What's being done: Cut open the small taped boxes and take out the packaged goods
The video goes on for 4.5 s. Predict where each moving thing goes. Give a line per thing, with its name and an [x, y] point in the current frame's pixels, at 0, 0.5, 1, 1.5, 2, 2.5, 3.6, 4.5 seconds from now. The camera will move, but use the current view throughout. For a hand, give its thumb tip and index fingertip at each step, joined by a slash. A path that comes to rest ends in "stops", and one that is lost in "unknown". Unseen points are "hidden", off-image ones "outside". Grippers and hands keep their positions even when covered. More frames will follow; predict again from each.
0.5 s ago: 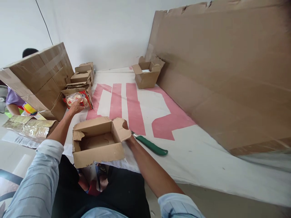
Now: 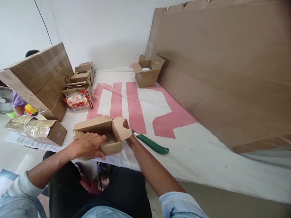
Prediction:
small open cardboard box with torn flaps: [100, 136] [74, 108] [74, 106] [74, 107] [74, 111] stops
small taped cardboard box: [37, 130] [37, 130] [37, 130] [37, 130] [37, 130] [37, 130] [37, 130] [78, 142]
left hand: [103, 155]/[105, 144] [72, 116]/[75, 114] [71, 120]/[72, 113] [73, 127]/[75, 119] [79, 147]/[79, 143] [75, 152]/[75, 147] [49, 137]/[45, 131] [68, 138]/[70, 138]

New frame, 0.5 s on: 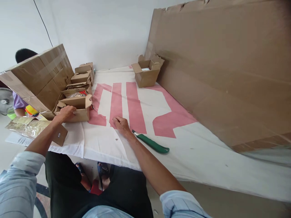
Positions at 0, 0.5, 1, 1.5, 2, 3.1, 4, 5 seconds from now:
small taped cardboard box: [36, 130] [36, 130] [36, 130] [36, 130] [36, 130] [36, 130] [78, 142] [80, 141]
left hand: [73, 117]/[76, 115] [72, 121]/[73, 113] [73, 128]/[75, 120] [79, 147]/[80, 143] [75, 152]/[76, 148] [50, 138]/[45, 132] [69, 139]/[70, 138] [75, 142]/[75, 135]
right hand: [112, 118]/[114, 123] [114, 118]/[116, 123] [115, 123]/[115, 125] [119, 141]/[118, 143] [100, 159]/[97, 161] [100, 152]/[99, 153] [112, 142]/[110, 135] [112, 143]/[114, 135]

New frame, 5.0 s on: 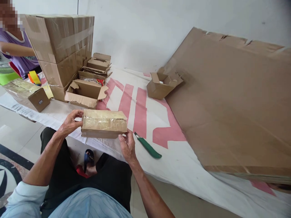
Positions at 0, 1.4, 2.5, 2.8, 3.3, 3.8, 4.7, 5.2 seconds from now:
small taped cardboard box: [105, 124] [104, 128] [93, 130] [94, 129] [101, 129] [102, 123] [115, 125] [119, 126]
green utility knife: [148, 147] [149, 131] [99, 121] [99, 121] [114, 119] [125, 125] [148, 138] [148, 138]
left hand: [86, 123]/[85, 117] [86, 129]/[88, 123] [86, 133]/[92, 123] [86, 132]/[92, 122] [89, 131]/[94, 122] [82, 127]/[87, 116] [89, 120]/[94, 118] [99, 119]/[94, 114]
right hand: [119, 134]/[120, 128] [150, 129]/[146, 134] [100, 121]/[100, 122] [102, 121]/[105, 123] [115, 120]/[112, 122] unknown

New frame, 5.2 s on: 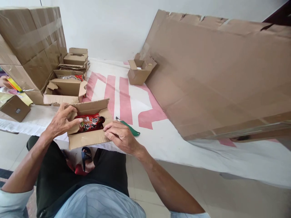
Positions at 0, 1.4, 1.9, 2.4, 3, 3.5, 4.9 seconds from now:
small taped cardboard box: [89, 124] [89, 123] [90, 123] [90, 121] [90, 124] [88, 126] [86, 141]
red snack packet: [90, 123] [90, 123] [90, 123] [87, 122] [86, 122] [84, 123] [73, 109]
left hand: [81, 119]/[76, 115] [79, 137]/[74, 109] [77, 134]/[74, 109] [79, 134]/[73, 109] [80, 136]/[73, 109] [81, 135]/[71, 107] [64, 119]/[56, 117]
right hand: [105, 132]/[103, 137] [105, 123]/[105, 110] [107, 121]/[106, 115] [101, 119]/[100, 120] [100, 117]/[99, 118] [98, 119]/[95, 118] [89, 92]/[96, 81]

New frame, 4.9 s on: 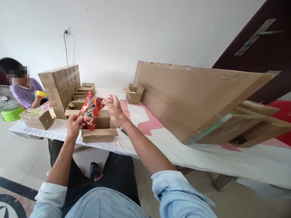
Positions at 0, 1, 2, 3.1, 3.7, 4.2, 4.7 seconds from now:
red snack packet: [91, 110] [92, 113] [93, 109] [92, 104] [63, 104] [75, 121] [82, 120]
left hand: [85, 116]/[79, 118] [90, 113]/[86, 115] [89, 111]/[86, 112] [94, 112]/[89, 105] [62, 111]/[56, 107] [71, 122]/[73, 120] [78, 122]/[80, 120]
right hand: [100, 102]/[104, 97] [94, 115]/[96, 113] [96, 113]/[97, 111] [97, 108]/[97, 106] [109, 123]/[109, 114] [113, 123]/[111, 116] [113, 122]/[113, 116]

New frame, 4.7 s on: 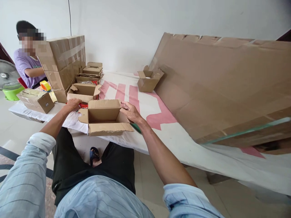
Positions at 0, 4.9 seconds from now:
small taped cardboard box: [106, 118] [95, 104]
red snack packet: [83, 106] [94, 83]
left hand: [78, 107]/[81, 106] [86, 110]/[88, 111]
right hand: [119, 110]/[118, 103] [116, 109]/[114, 113]

